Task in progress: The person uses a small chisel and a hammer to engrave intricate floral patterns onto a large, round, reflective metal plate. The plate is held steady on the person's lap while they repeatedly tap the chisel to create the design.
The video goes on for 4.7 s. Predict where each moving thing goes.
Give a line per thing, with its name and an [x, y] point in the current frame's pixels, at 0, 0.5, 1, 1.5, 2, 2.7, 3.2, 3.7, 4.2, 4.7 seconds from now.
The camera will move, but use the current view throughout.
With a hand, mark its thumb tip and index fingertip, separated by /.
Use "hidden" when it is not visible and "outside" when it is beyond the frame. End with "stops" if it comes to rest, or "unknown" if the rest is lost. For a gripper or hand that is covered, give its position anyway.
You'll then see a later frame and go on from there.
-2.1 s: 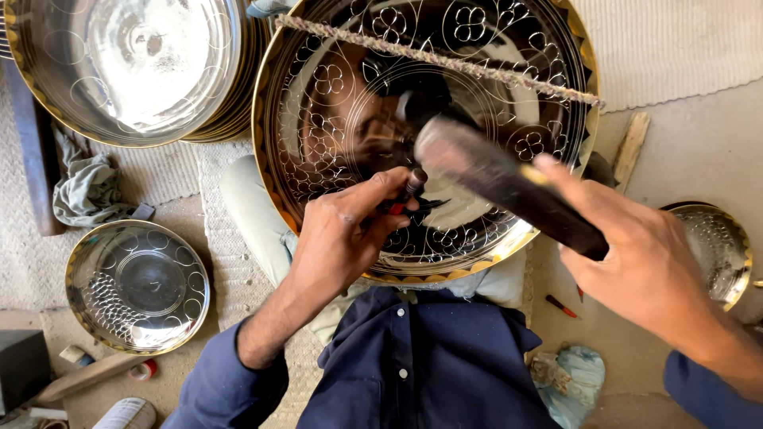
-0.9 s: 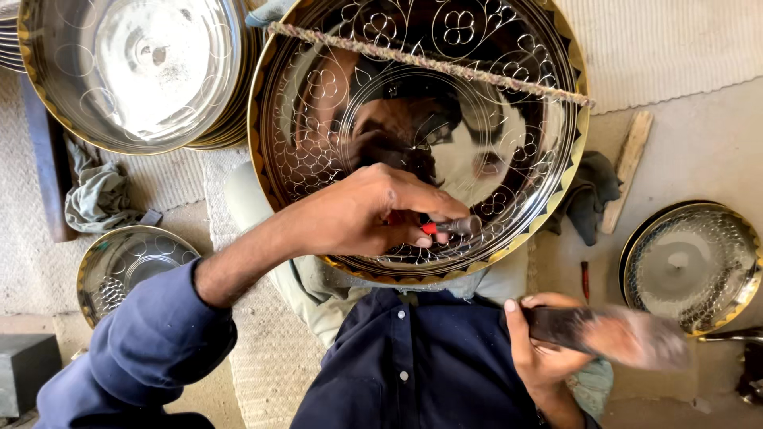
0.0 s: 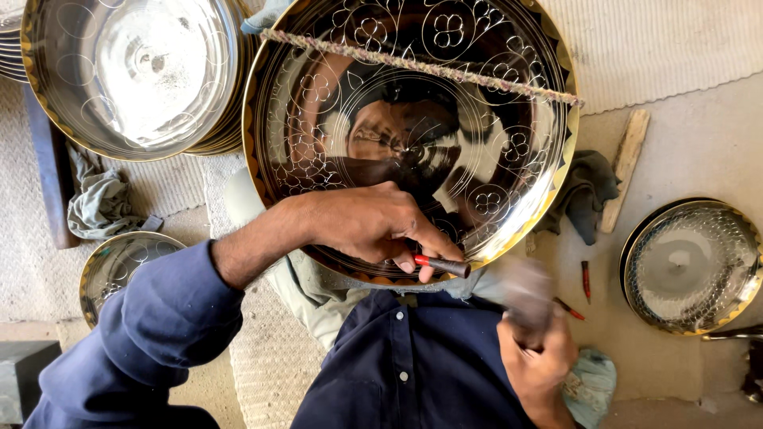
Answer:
small metal chisel with red band: [440, 265] [409, 202] [368, 199] [410, 204] [440, 251] [451, 259] [439, 224] [437, 232] [349, 216] [340, 224]
dark wooden mallet: [528, 304] [518, 276] [574, 158] [522, 193] [506, 277] [557, 307] [620, 259] [530, 261] [503, 210] [445, 159]
left hand: [421, 270]/[471, 266] [398, 226]/[418, 194] [383, 223]/[362, 182] [404, 230]/[416, 183] [413, 258]/[462, 238] [418, 262]/[470, 248] [414, 244]/[455, 211] [409, 249]/[449, 216] [374, 226]/[343, 204] [370, 228]/[333, 217]
right hand: [509, 311]/[536, 305] [503, 310]/[545, 273] [563, 232]/[613, 164] [555, 253]/[553, 172] [515, 318]/[553, 273] [524, 331]/[572, 306] [547, 303]/[621, 263] [531, 309]/[565, 249] [553, 257]/[536, 197] [551, 204]/[506, 135]

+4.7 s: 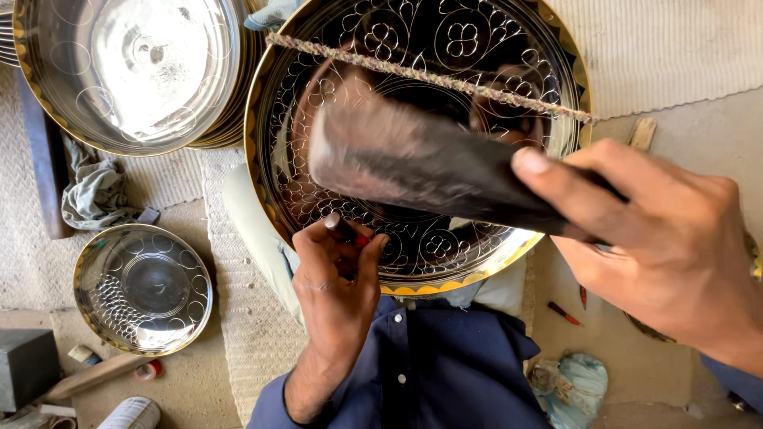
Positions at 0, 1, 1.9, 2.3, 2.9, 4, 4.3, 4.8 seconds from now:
small metal chisel with red band: [346, 231] [397, 213] [461, 236] [465, 265] [447, 232] [377, 214] [400, 211] [448, 213]
dark wooden mallet: [459, 173] [501, 200] [550, 285] [651, 336] [544, 246] [518, 152] [501, 167] [560, 234]
left hand: [376, 236]/[339, 224] [407, 240]/[398, 193] [434, 258]/[478, 232] [438, 271]/[489, 255] [421, 249]/[458, 211] [402, 230]/[374, 203] [409, 232]/[397, 197] [434, 236]/[462, 209]
right hand: [566, 220]/[527, 154] [581, 250]/[524, 166] [518, 322]/[561, 281] [555, 320]/[629, 313] [553, 296]/[586, 233] [577, 213]/[583, 137] [569, 229]/[537, 147] [563, 285]/[594, 223]

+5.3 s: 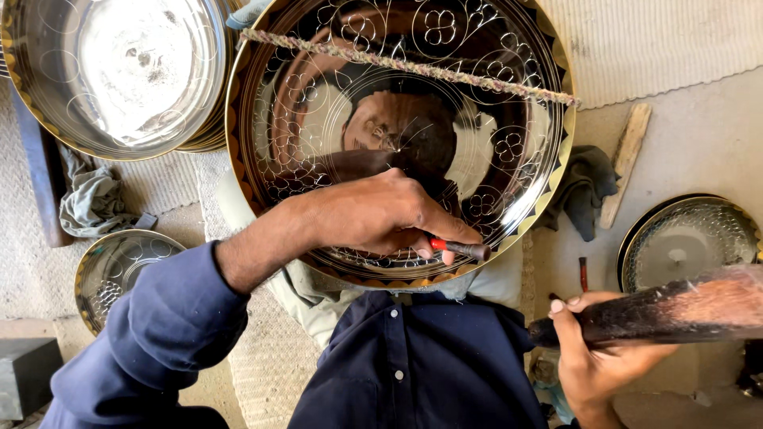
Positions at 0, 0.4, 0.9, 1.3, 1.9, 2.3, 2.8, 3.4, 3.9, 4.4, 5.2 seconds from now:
small metal chisel with red band: [458, 248] [451, 225] [389, 199] [384, 202] [377, 202] [370, 210] [340, 233] [402, 226] [447, 221] [453, 236] [460, 246]
dark wooden mallet: [656, 316] [542, 245] [508, 138] [616, 90] [468, 135] [454, 170] [462, 187] [630, 295] [631, 290] [578, 275] [555, 286]
left hand: [429, 250]/[485, 242] [418, 230]/[460, 210] [390, 216]/[390, 176] [389, 214]/[381, 184] [392, 217]/[375, 193] [387, 218]/[363, 207] [380, 254]/[344, 233] [339, 333]/[324, 308] [428, 235]/[470, 200] [427, 249]/[480, 225] [436, 256]/[494, 252]
right hand: [558, 301]/[641, 287] [547, 284]/[580, 236] [562, 210]/[538, 132] [559, 184]/[595, 78] [537, 197]/[490, 117] [547, 192]/[476, 133] [546, 215]/[499, 146] [517, 273]/[580, 243] [533, 304]/[597, 273] [543, 301]/[598, 293] [511, 295]/[569, 285]

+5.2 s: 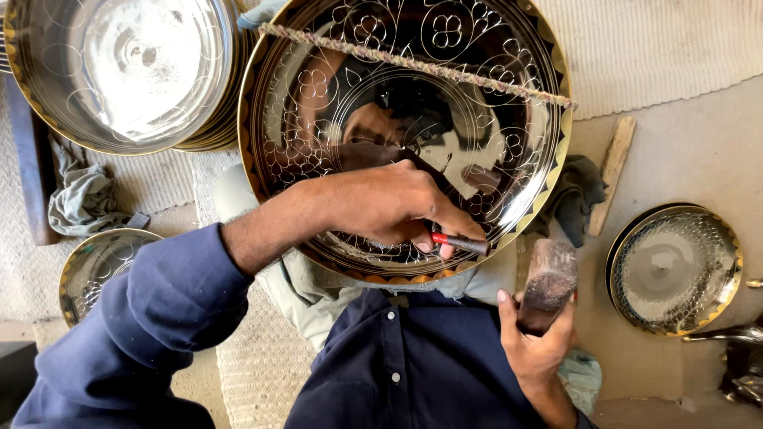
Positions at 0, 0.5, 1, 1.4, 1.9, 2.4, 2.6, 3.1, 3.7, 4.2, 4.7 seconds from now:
small metal chisel with red band: [459, 242] [455, 249] [420, 199] [409, 190] [410, 192] [382, 186] [397, 190] [407, 194] [389, 192] [372, 203] [400, 205]
dark wooden mallet: [548, 286] [573, 292] [506, 219] [503, 191] [506, 185] [533, 130] [503, 166] [500, 182] [575, 255] [553, 149] [490, 182]
left hand: [435, 252]/[492, 247] [430, 251]/[482, 246] [411, 207]/[436, 177] [399, 205]/[413, 163] [397, 208]/[417, 170] [393, 204]/[379, 169] [395, 208]/[397, 178] [394, 207]/[411, 170] [407, 218]/[386, 172] [401, 216]/[365, 190] [413, 217]/[397, 189]
right hand: [506, 296]/[562, 285] [518, 296]/[553, 284] [545, 262]/[575, 207] [566, 238]/[544, 175] [553, 232]/[549, 171] [565, 209]/[552, 131] [559, 220]/[535, 152] [558, 221]/[538, 153] [507, 266]/[535, 257] [562, 223]/[625, 155] [569, 225]/[523, 145]

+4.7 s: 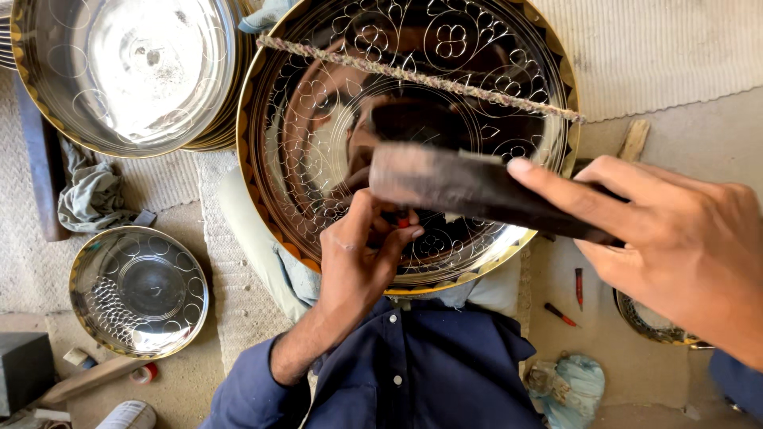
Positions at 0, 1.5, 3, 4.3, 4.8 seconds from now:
small metal chisel with red band: [399, 216] [477, 263] [380, 203] [472, 262] [468, 233]
dark wooden mallet: [491, 193] [563, 285] [584, 120] [641, 326] [593, 247]
left hand: [413, 227]/[397, 200] [445, 261]/[503, 252] [403, 218]/[377, 188] [438, 255]/[497, 263] [436, 242]/[485, 222]
right hand: [571, 237]/[524, 158] [544, 312]/[610, 287] [574, 201]/[615, 128] [551, 315]/[634, 306] [548, 292]/[595, 246]

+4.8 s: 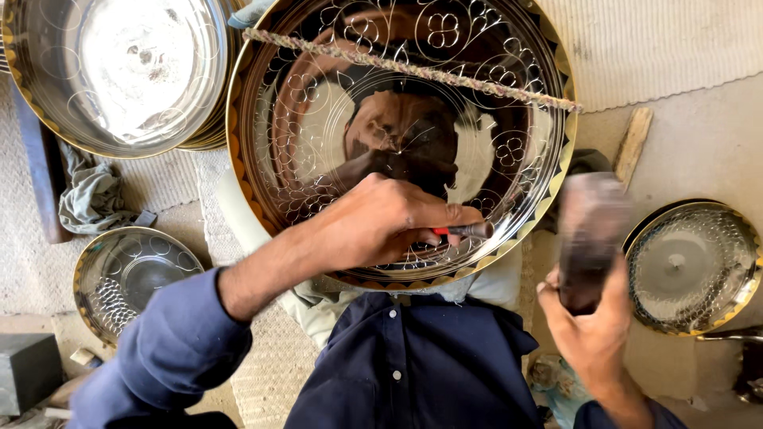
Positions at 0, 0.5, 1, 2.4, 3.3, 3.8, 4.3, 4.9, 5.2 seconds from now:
small metal chisel with red band: [461, 230] [417, 195] [369, 185] [439, 214] [387, 178] [473, 193] [477, 200] [482, 219] [484, 237]
dark wooden mallet: [590, 242] [510, 186] [490, 172] [561, 223] [526, 183] [594, 244] [687, 314] [562, 233] [599, 259]
left hand: [430, 239]/[478, 219] [407, 215]/[421, 173] [391, 206]/[374, 169] [413, 230]/[453, 201] [401, 196]/[403, 169] [457, 211]/[487, 164] [451, 218]/[493, 182] [457, 229]/[509, 204] [454, 243]/[515, 232]
right hand: [545, 288]/[592, 241] [564, 230]/[560, 163] [565, 213]/[525, 149] [573, 254]/[611, 198] [554, 236]/[572, 181] [523, 279]/[559, 256] [627, 296]/outside [560, 281]/[612, 231] [540, 292]/[595, 263]

